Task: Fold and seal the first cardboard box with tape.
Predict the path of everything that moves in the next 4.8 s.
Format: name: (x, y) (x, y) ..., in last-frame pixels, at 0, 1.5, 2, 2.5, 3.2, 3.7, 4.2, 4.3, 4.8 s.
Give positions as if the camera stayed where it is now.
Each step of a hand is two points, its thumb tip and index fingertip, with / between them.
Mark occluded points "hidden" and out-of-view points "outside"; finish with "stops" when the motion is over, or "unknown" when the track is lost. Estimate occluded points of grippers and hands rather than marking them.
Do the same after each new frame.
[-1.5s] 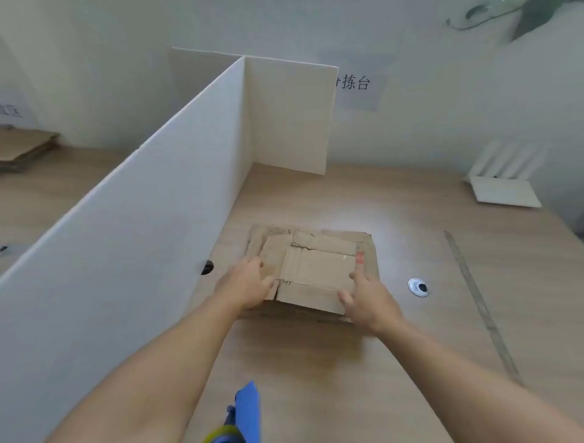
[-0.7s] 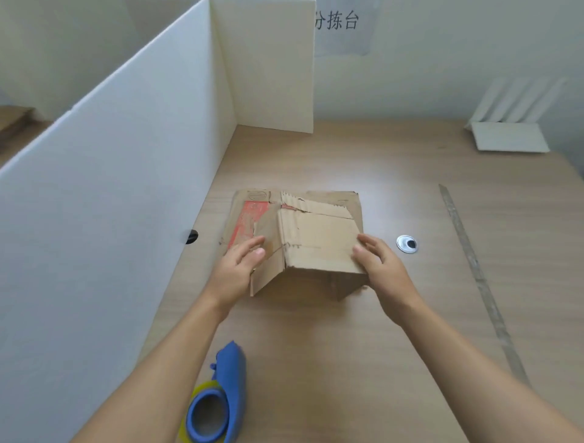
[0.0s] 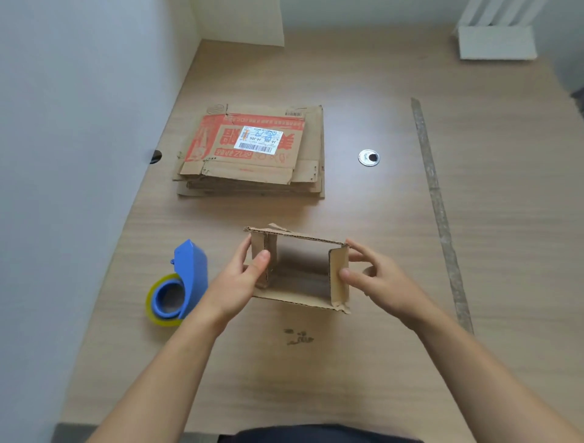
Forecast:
small brown cardboard box: (299, 269) (305, 264) (297, 265) (302, 265) (298, 269) (295, 269) (306, 271) (310, 270) (330, 269)
blue tape dispenser with yellowish tape roll: (180, 286) (180, 286) (180, 286) (180, 286) (180, 286) (181, 281) (220, 253) (239, 250) (276, 262)
left hand: (267, 246)/(259, 228) (281, 269)/(276, 254) (282, 279)/(269, 244) (286, 275)/(275, 251) (262, 268)/(253, 248) (199, 287)/(180, 253) (225, 268)/(223, 229) (240, 272)/(244, 234) (268, 285)/(298, 268)
right hand: (339, 270)/(345, 236) (331, 267)/(334, 257) (302, 292)/(305, 264) (307, 292)/(307, 265) (303, 287)/(303, 265) (304, 287)/(305, 265) (302, 287)/(302, 265) (309, 280)/(304, 258) (323, 269)/(312, 253)

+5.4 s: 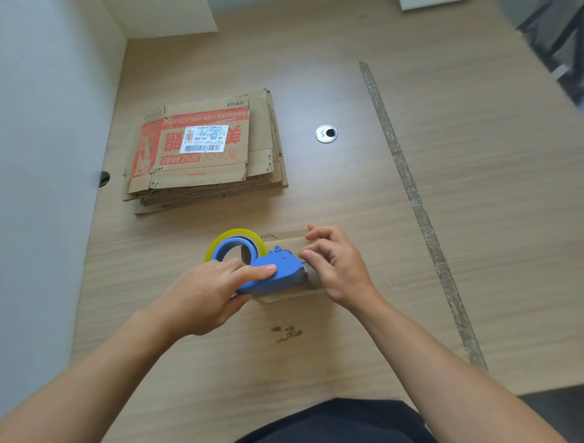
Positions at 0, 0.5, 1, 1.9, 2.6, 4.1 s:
small brown cardboard box: (287, 265) (287, 265) (287, 265) (300, 265) (290, 265) (269, 258)
blue tape dispenser with yellowish tape roll: (255, 266) (259, 265) (260, 265) (260, 264) (257, 266) (200, 263)
left hand: (248, 294)/(271, 266) (249, 293)/(274, 267) (248, 297)/(282, 265) (253, 290)/(280, 260) (240, 279)/(274, 238) (193, 264)/(231, 231)
right hand: (305, 253)/(302, 262) (359, 244)/(358, 254) (343, 246)/(352, 252) (319, 247)/(329, 247) (312, 254)/(306, 238) (293, 285)/(286, 255)

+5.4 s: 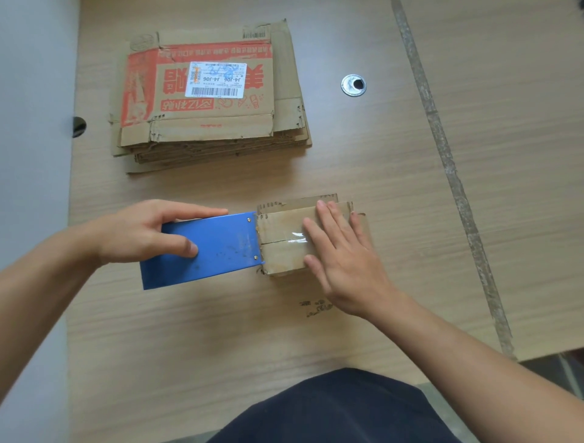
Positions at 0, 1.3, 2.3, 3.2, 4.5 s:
small brown cardboard box: (303, 237) (301, 236) (318, 222) (317, 211) (333, 219)
blue tape dispenser with yellowish tape roll: (201, 249) (181, 255) (210, 278) (233, 283) (262, 260)
left hand: (197, 254)/(231, 212) (179, 257)/(214, 227) (216, 272)/(225, 231) (232, 293)/(222, 233) (258, 290)/(285, 259)
right hand: (309, 252)/(309, 222) (311, 250)/(305, 217) (311, 266)/(306, 216) (343, 250)/(316, 227) (329, 250)/(319, 195)

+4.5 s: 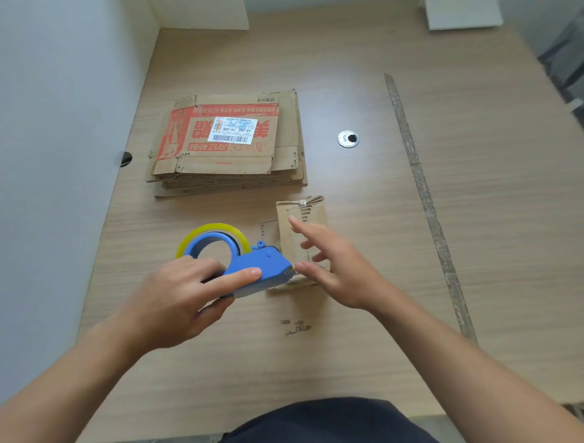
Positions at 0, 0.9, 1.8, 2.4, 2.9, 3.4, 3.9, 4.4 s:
blue tape dispenser with yellowish tape roll: (235, 262) (256, 292) (236, 286) (243, 279) (238, 279) stops
left hand: (230, 287)/(253, 263) (239, 305)/(268, 257) (242, 280)/(268, 257) (246, 276)/(275, 250) (243, 274)/(270, 253) (244, 275)/(272, 252) (244, 271)/(273, 247) (239, 279)/(267, 251)
right hand: (296, 264)/(289, 217) (328, 263)/(329, 273) (337, 264)/(345, 280) (348, 262)/(353, 273) (333, 264)/(333, 275) (326, 278)/(336, 276) (325, 266)/(326, 251) (298, 268)/(290, 237)

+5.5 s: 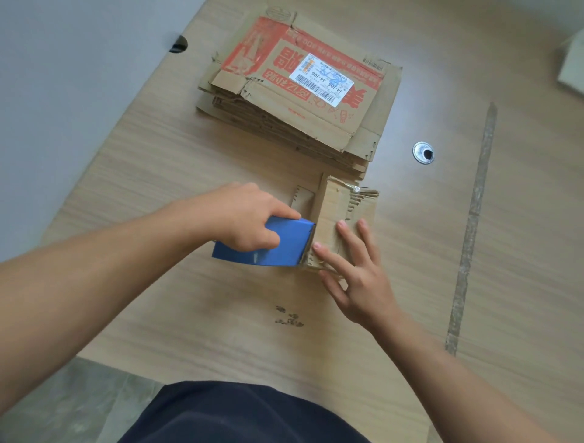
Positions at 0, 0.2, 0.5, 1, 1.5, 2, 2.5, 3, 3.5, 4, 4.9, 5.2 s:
small brown cardboard box: (338, 225) (339, 226) (339, 225) (343, 226) (352, 239) (357, 244) (360, 263) (372, 278) (369, 273) (361, 259) stops
blue tape dispenser with yellowish tape roll: (261, 242) (260, 241) (262, 241) (274, 238) (265, 234) (265, 244) (287, 251) (284, 262) (291, 288) (301, 290) (302, 314) (297, 288)
left hand: (277, 227)/(306, 206) (276, 227)/(308, 202) (267, 234)/(298, 201) (295, 243)/(312, 212) (273, 227)/(300, 191) (269, 235)/(296, 195) (287, 240)/(313, 195) (284, 257)/(313, 210) (281, 306)/(317, 254) (284, 313)/(328, 303) (292, 315)/(341, 278) (310, 288)/(341, 264)
right hand: (321, 265)/(318, 242) (299, 267)/(316, 248) (301, 263)/(317, 247) (304, 260)/(321, 245) (327, 271)/(345, 221) (346, 278)/(352, 239) (361, 297)/(362, 248) (373, 292)/(353, 252) (337, 296)/(343, 252) (362, 289)/(374, 245) (410, 304)/(410, 320) (393, 294)/(408, 318)

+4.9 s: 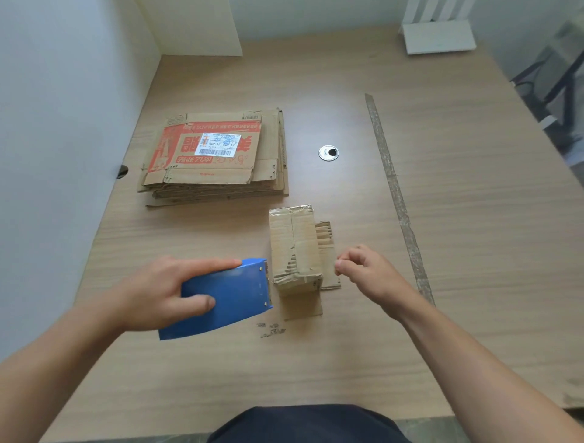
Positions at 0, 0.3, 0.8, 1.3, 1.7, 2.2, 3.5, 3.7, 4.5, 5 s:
blue tape dispenser with yellowish tape roll: (217, 298) (218, 285) (226, 281) (226, 280) (227, 278) (229, 279) (195, 290) (221, 282) (225, 275) (214, 282)
left hand: (209, 301)/(240, 262) (223, 280)/(252, 256) (232, 274)/(259, 260) (234, 272)/(261, 255) (236, 272)/(263, 254) (236, 271)/(263, 254) (198, 285)/(227, 261) (225, 272)/(246, 244) (235, 271)/(243, 239) (213, 270)/(216, 237)
right hand: (334, 264)/(340, 276) (326, 264)/(342, 277) (321, 268)/(322, 283) (323, 277)/(324, 290) (314, 279)/(324, 284) (315, 274)/(316, 267) (293, 268)/(286, 248) (294, 269)/(287, 247) (273, 282)/(278, 245) (294, 278)/(285, 245)

